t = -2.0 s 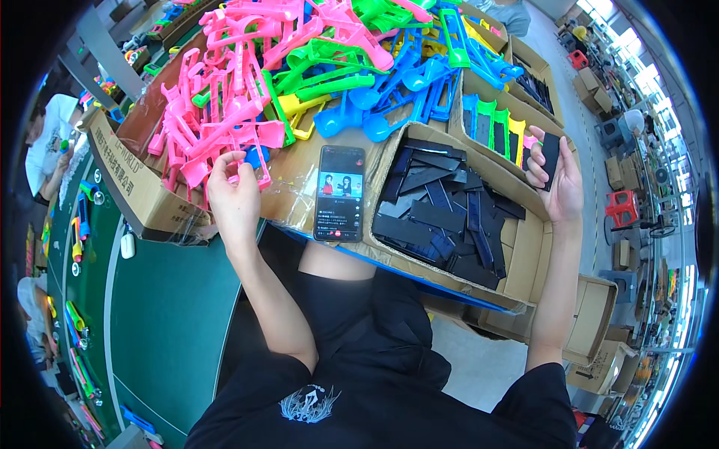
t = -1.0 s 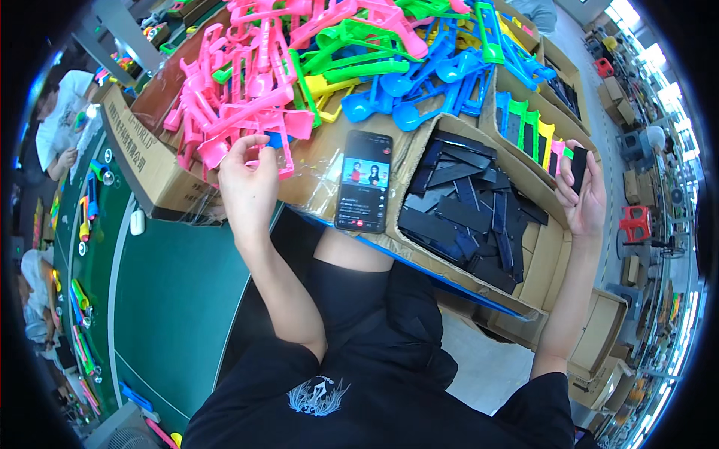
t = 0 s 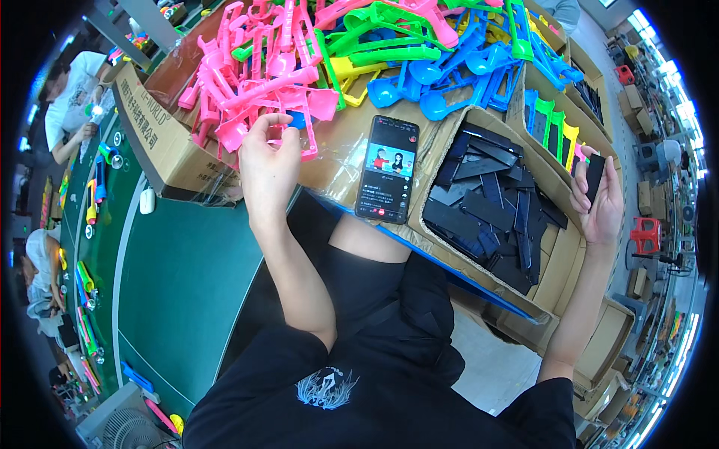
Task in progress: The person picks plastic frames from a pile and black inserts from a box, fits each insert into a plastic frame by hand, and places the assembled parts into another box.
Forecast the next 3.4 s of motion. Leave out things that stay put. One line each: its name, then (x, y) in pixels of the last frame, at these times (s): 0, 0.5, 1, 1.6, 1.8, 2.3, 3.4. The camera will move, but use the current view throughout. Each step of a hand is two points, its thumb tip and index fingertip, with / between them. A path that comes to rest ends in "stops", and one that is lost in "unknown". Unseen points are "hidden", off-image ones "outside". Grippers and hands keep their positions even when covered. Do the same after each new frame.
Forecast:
black rectangular insert: (594, 178) (570, 190) (504, 209) (499, 228) (497, 229) (499, 231) (509, 248)
left hand: (290, 131)/(286, 123) (303, 135)/(288, 121) (491, 210)/(495, 176) (487, 218)/(494, 194) (486, 218)/(492, 195) (492, 222)/(500, 203) (503, 229)/(511, 213)
right hand: (607, 161)/(580, 145) (583, 170)/(566, 165) (506, 219)/(517, 185) (521, 210)/(527, 198) (520, 208)/(525, 197) (526, 210)/(529, 203) (538, 221)/(544, 214)

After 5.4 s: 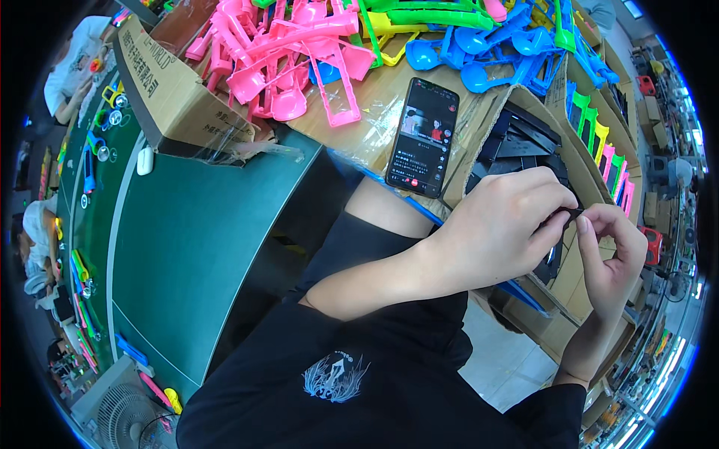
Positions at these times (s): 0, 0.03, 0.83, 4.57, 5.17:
black rectangular insert: (561, 233) (561, 233) (556, 222) (552, 156) (565, 159)
right hand: (583, 221)/(586, 220) (583, 220)/(585, 220) (567, 224)/(571, 220) (563, 158)/(556, 164) (569, 153)/(559, 158)

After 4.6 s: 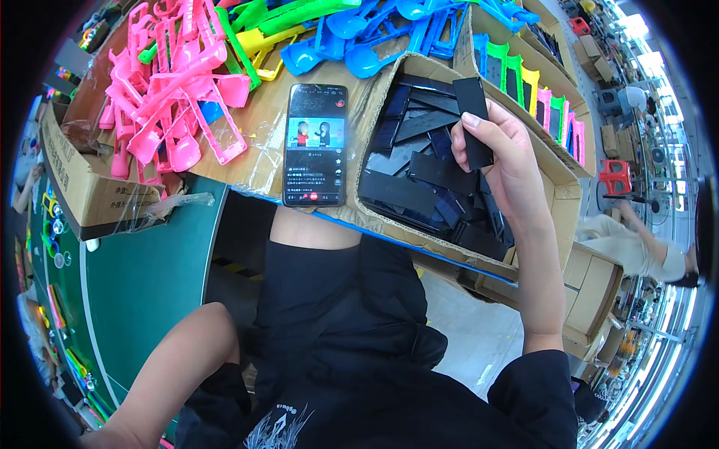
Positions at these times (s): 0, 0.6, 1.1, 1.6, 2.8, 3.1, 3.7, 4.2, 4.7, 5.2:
black rectangular insert: (473, 121) (488, 121) hidden hidden hidden hidden (491, 214) (347, 290) (340, 286) (338, 287)
pink plastic frame: hidden hidden hidden hidden (240, 96) (192, 100) (237, 50) (329, 264) stops
right hand: (485, 121)/(480, 129) (490, 113)/(481, 122) (581, 141)/(562, 102) (594, 179)/(572, 151) (638, 171)/(606, 163) (659, 188)/(627, 181) (509, 200)/(483, 206) (350, 296)/(353, 287) (343, 291)/(347, 281) (340, 294)/(345, 285)

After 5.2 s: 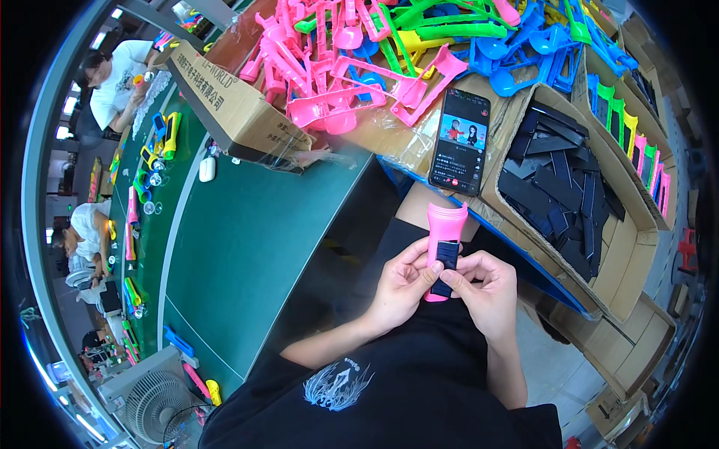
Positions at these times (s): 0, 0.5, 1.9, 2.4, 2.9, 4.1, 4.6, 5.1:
black rectangular insert: (445, 268) (441, 270) (427, 276) (459, 272) hidden hidden hidden hidden
pink plastic frame: (443, 249) (447, 254) (433, 264) (467, 252) (615, 95) (586, 87) stops
blue plastic frame: (524, 75) (524, 75) (524, 75) (524, 75) (513, 78) (468, 64) (442, 318) (471, 317)
black rectangular insert: hidden hidden hidden hidden hidden (579, 144) (475, 281) (505, 275)
left hand: (439, 266)/(446, 237) (440, 267)/(451, 240) (437, 288)/(435, 253) (459, 274)/(460, 232) (493, 91)/(503, 78) (397, 45)/(408, 66) (431, 257)/(436, 286) (462, 307)/(477, 289)
right hand: (445, 273)/(451, 269) (436, 280)/(455, 242) (423, 306)/(431, 297) (457, 300)/(473, 290) (609, 110)/(613, 118) (589, 163)/(591, 158) (481, 293)/(476, 274) (500, 283)/(495, 275)

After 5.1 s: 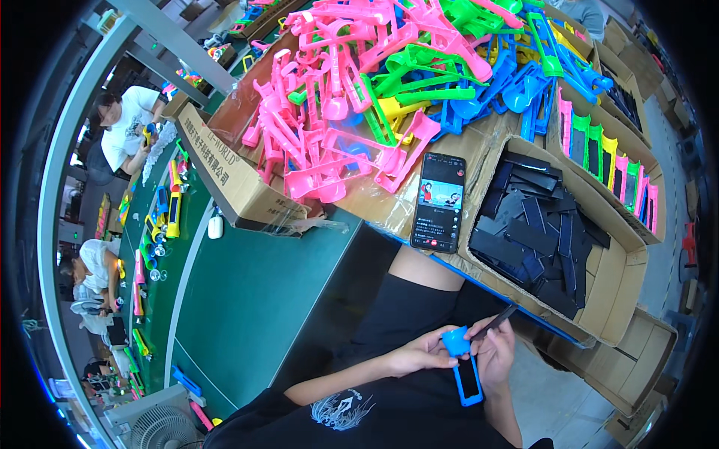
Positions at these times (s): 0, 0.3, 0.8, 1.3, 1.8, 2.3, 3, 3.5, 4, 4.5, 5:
blue plastic frame: (463, 365) (447, 333) (444, 327) (443, 324) (445, 333) (447, 333) (446, 337) (445, 332) (445, 333) (437, 323) (427, 327)
black rectangular insert: (493, 323) (478, 322) (449, 331) (445, 335) (442, 344) (437, 351) (440, 351) (439, 347) (437, 349) (435, 335) (426, 337)
left hand: (454, 356)/(469, 338) (439, 318)/(453, 306) (442, 322)/(451, 307) (442, 324)/(447, 305) (441, 335)/(451, 315) (440, 334)/(450, 324) (441, 341)/(451, 332) (438, 339)/(450, 327) (441, 338)/(445, 324) (439, 331)/(439, 314) (433, 346)/(431, 325)
right hand: (489, 332)/(484, 324) (481, 328)/(475, 325) (451, 343)/(450, 341) (446, 347)/(448, 346) (446, 336)/(456, 318) (442, 331)/(454, 326) (447, 340)/(457, 323) (447, 337)/(455, 320) (446, 330)/(457, 318) (444, 348)/(448, 337) (423, 361)/(436, 354)

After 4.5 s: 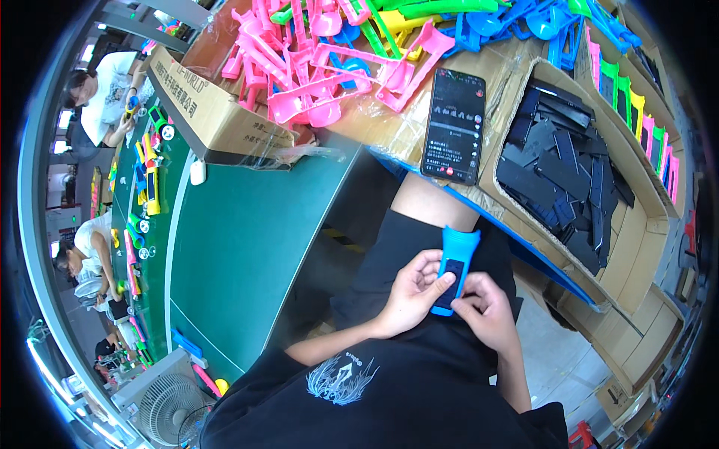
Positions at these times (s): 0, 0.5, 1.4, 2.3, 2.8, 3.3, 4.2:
blue plastic frame: (453, 271) (442, 276) (644, 97) (608, 76) stops
yellow plastic frame: (407, 21) (407, 21) hidden (405, 22) (396, 20) (392, 24) outside
black rectangular insert: hidden hidden hidden hidden (568, 169) (581, 168) (588, 153)
green plastic frame: (447, 7) (447, 7) (448, 9) (442, 27) stops
left hand: (453, 280)/(453, 259) (447, 298)/(444, 273) (405, 30)/(406, 15) (389, 31)/(377, 3) (373, 22)/outside (364, 32)/(372, 2) outside
right hand: (457, 299)/(462, 287) (434, 313)/(448, 306) (636, 112)/(641, 118) (557, 166)/(571, 144) (566, 180)/(572, 163) (585, 170)/(582, 159) (597, 154)/(594, 142)

